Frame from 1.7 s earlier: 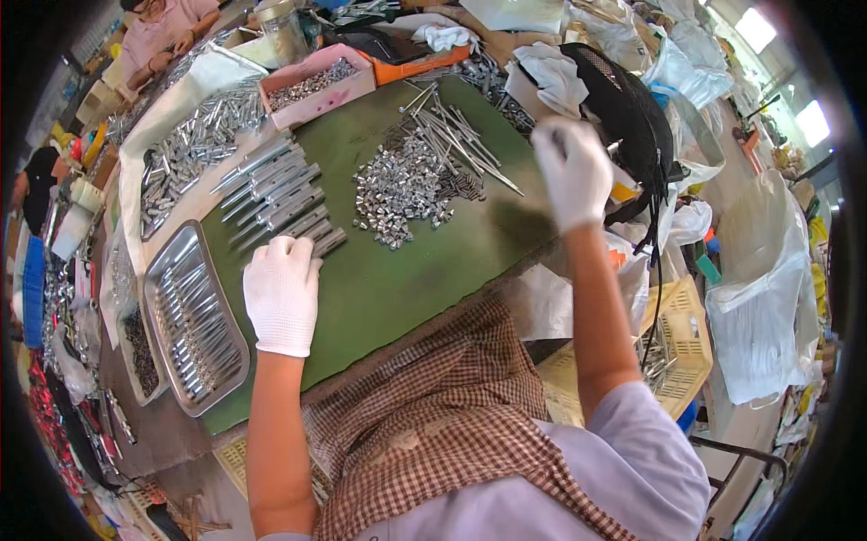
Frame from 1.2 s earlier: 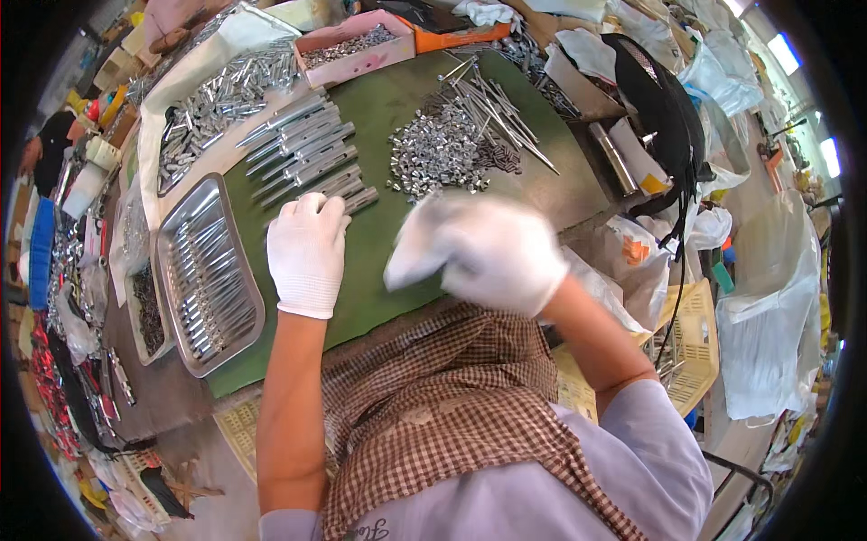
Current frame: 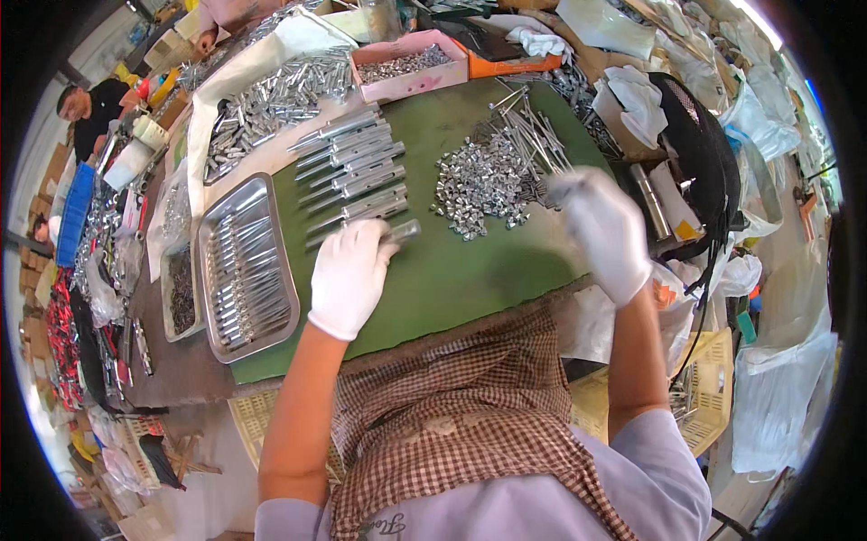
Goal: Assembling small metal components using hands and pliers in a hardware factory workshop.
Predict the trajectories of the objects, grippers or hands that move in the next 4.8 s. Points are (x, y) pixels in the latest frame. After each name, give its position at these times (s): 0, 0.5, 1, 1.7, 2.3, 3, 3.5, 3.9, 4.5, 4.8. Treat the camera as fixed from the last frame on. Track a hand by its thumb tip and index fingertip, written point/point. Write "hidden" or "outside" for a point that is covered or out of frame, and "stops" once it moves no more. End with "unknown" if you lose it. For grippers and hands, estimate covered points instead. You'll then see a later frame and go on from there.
silver hex-handled shaft assembly: (379, 242) (410, 298) (425, 303) (425, 315) (425, 315) (423, 315) (423, 316) (425, 311) (430, 311) (334, 388)
short dark steel hand tool: (562, 193) (493, 279) (501, 277) (478, 193) (497, 294) (512, 288) (493, 291) (511, 226) (532, 245) (534, 226)
left hand: (389, 251)/(382, 235) (436, 306)/(436, 279) (436, 306)/(451, 283) (451, 309)/(461, 295) (452, 306)/(458, 292) (453, 306)/(460, 291) (456, 308)/(464, 288) (459, 308)/(466, 283) (470, 301)/(458, 296) (356, 387)/(341, 371)
right hand: (571, 199)/(563, 190) (475, 286)/(473, 278) (483, 286)/(486, 269) (483, 195)/(477, 181) (483, 296)/(486, 285) (492, 288)/(492, 276) (488, 293)/(496, 283) (499, 234)/(486, 231) (535, 228)/(506, 272) (528, 213)/(498, 221)

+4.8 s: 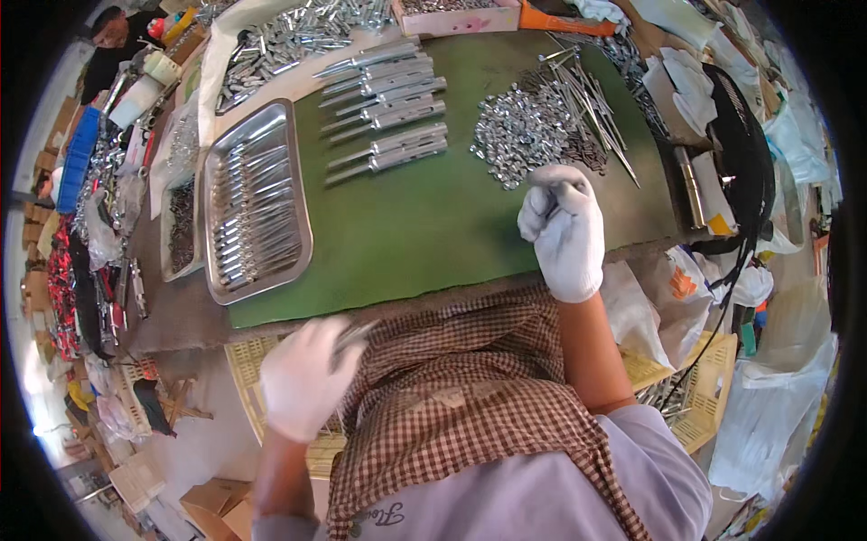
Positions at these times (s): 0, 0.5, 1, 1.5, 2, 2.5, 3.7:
silver hex-handled shaft assembly: (387, 161) (390, 164) (412, 245) (428, 267) (444, 258) (437, 272) (461, 228)
short dark steel hand tool: (572, 187) (556, 202) (541, 217) (526, 230) (532, 236) (544, 151) (569, 203)
left hand: (360, 347)/(345, 328) (428, 162)/(423, 152) (462, 243)/(449, 235) (452, 263)/(473, 236) (460, 257)/(478, 234) (464, 262)/(476, 248) (494, 232)/(506, 215)
right hand: (567, 172)/(533, 176) (536, 189)/(517, 188) (510, 214)/(493, 202) (502, 242)/(504, 232) (509, 249)/(504, 231) (533, 152)/(529, 141) (549, 204)/(548, 189)

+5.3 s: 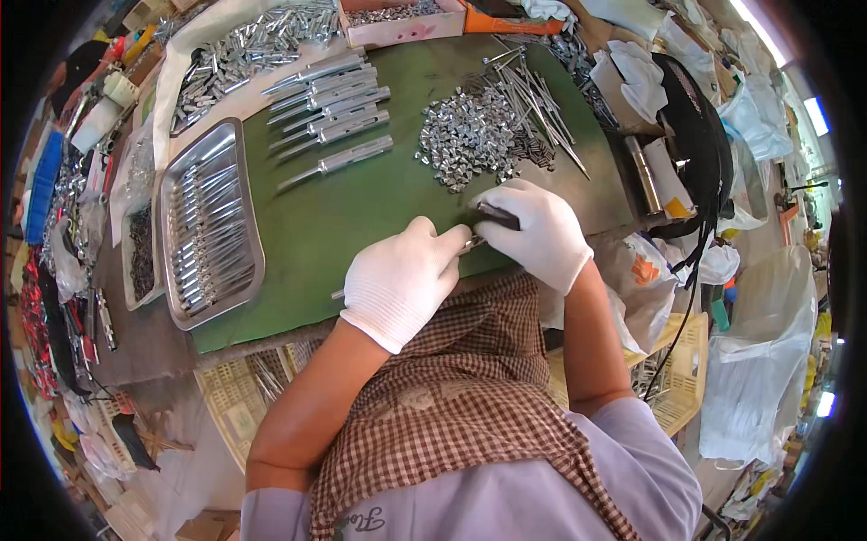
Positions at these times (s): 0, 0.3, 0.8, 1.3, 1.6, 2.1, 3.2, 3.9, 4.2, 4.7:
silver hex-handled shaft assembly: (412, 266) (409, 267) (407, 270) (409, 271) (407, 270) (405, 274) (336, 331) hidden hidden hidden
silver hex-handled shaft assembly: (336, 161) (336, 161) (336, 161) (336, 161) (336, 161) (336, 161) (336, 161) (334, 165) (397, 253) (395, 270)
short dark steel hand tool: (499, 215) (490, 220) (490, 239) (536, 173) (519, 230) (494, 243) (540, 189) (499, 227) (484, 223) (492, 237)
left hand: (446, 255)/(456, 242) (445, 258)/(457, 245) (441, 263)/(451, 246) (442, 261)/(451, 252) (439, 263)/(450, 250) (446, 268)/(455, 244) (369, 324)/(354, 316) (364, 172)/(354, 157) (420, 262)/(418, 231) (412, 271)/(433, 242)
right hand: (487, 215)/(482, 203) (483, 225)/(482, 216) (475, 249)/(481, 232) (520, 178)/(524, 167) (496, 231)/(496, 220) (480, 252)/(491, 242) (530, 188)/(515, 195) (480, 229)/(466, 226) (472, 225)/(453, 223) (466, 247)/(470, 235)

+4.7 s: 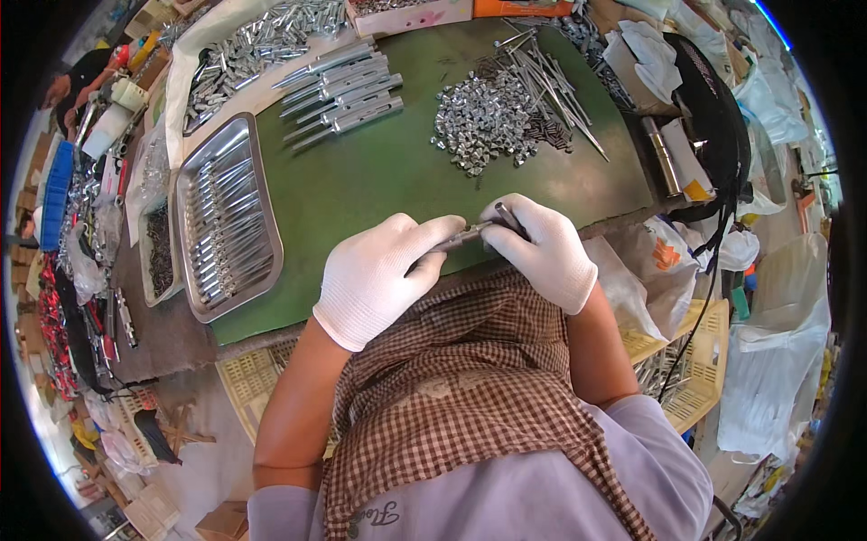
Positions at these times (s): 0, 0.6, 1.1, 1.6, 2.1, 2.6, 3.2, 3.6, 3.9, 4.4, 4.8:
silver hex-handled shaft assembly: (415, 257) (406, 259) (407, 255) (429, 255) (429, 254) (427, 255) (426, 253) (424, 257) (435, 246) (274, 418) hidden
short dark steel hand tool: (512, 222) (504, 163) (488, 230) (533, 154) (522, 165) (516, 229) (516, 214) (545, 177) (561, 173) (635, 126) (675, 100)
white cloth rag: (653, 58) (653, 58) (653, 58) (653, 58) (653, 58) (653, 58) (653, 58) (653, 58) (653, 58) (653, 58) (637, 67)
left hand: (432, 257)/(452, 228) (438, 247)/(449, 228) (442, 247)/(447, 231) (466, 246)/(469, 230) (467, 244)/(471, 229) (468, 246)/(470, 229) (465, 247)/(480, 224) (465, 250)/(481, 227) (478, 234)/(467, 231) (268, 412)/(253, 400) (302, 353)/(298, 329)
right hand: (486, 233)/(490, 221) (487, 181)/(499, 162) (476, 230)/(482, 219) (514, 168)/(535, 152) (514, 171)/(518, 160) (506, 231)/(503, 218) (507, 223)/(512, 201) (559, 159)/(513, 202) (570, 156)/(530, 201) (636, 109)/(639, 113) (642, 98)/(659, 95)

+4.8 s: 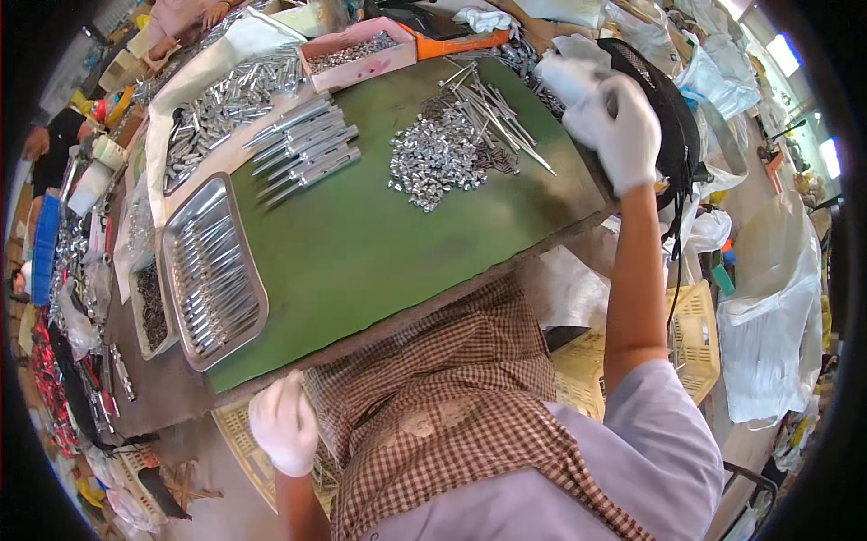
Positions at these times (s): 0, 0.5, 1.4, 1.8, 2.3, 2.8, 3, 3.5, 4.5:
silver hex-handled shaft assembly: (314, 174) (314, 174) (317, 184) (363, 260) (389, 283) (384, 289) (388, 294) stops
short dark steel hand tool: (612, 104) (610, 222) (489, 225) (471, 241) (477, 239) (496, 200) (467, 166) (460, 256) (489, 216)
white cloth rag: (570, 81) (583, 215) (584, 69) stops
left hand: (295, 394)/(288, 371) (379, 302)/(386, 282) (340, 182)/(329, 166) (394, 261)/(383, 238) (411, 285)/(419, 253) (410, 284)/(421, 266) (416, 284)/(423, 271) (421, 282)/(424, 267) (426, 281)/(428, 268)
right hand: (579, 109)/(596, 103) (598, 213)/(593, 199) (472, 228)/(462, 201) (458, 250)/(446, 234) (455, 251)/(455, 249) (476, 200)/(473, 192) (467, 168)/(465, 153) (450, 259)/(450, 249) (472, 221)/(476, 212)

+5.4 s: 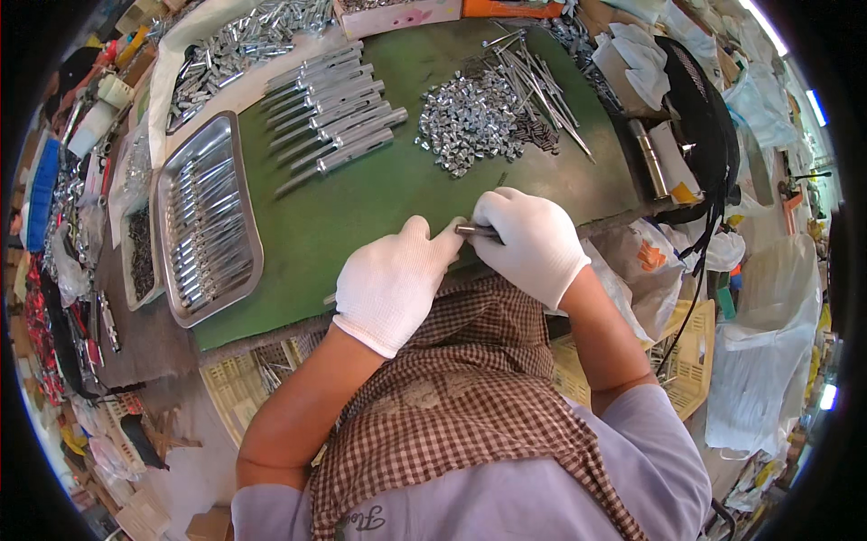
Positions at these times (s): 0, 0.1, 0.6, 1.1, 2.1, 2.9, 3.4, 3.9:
silver hex-handled shaft assembly: (336, 160) (336, 160) (336, 160) (336, 160) (330, 157) (395, 248) (403, 253) (400, 259)
short dark steel hand tool: (478, 231) (474, 232) (487, 221) (525, 173) (505, 201) (490, 218) (496, 220) (520, 174)
left hand: (442, 259)/(451, 234) (443, 260)/(449, 236) (446, 253)/(449, 228) (445, 254)/(452, 233) (359, 171)/(351, 152) (422, 263)/(422, 225) (418, 252)/(440, 225) (430, 250)/(441, 234)
right hand: (476, 234)/(487, 224) (478, 233)/(488, 223) (479, 231)/(488, 213) (534, 155)/(494, 205) (482, 206)/(459, 210) (471, 224)/(463, 222) (471, 232)/(475, 212) (509, 181)/(519, 165)

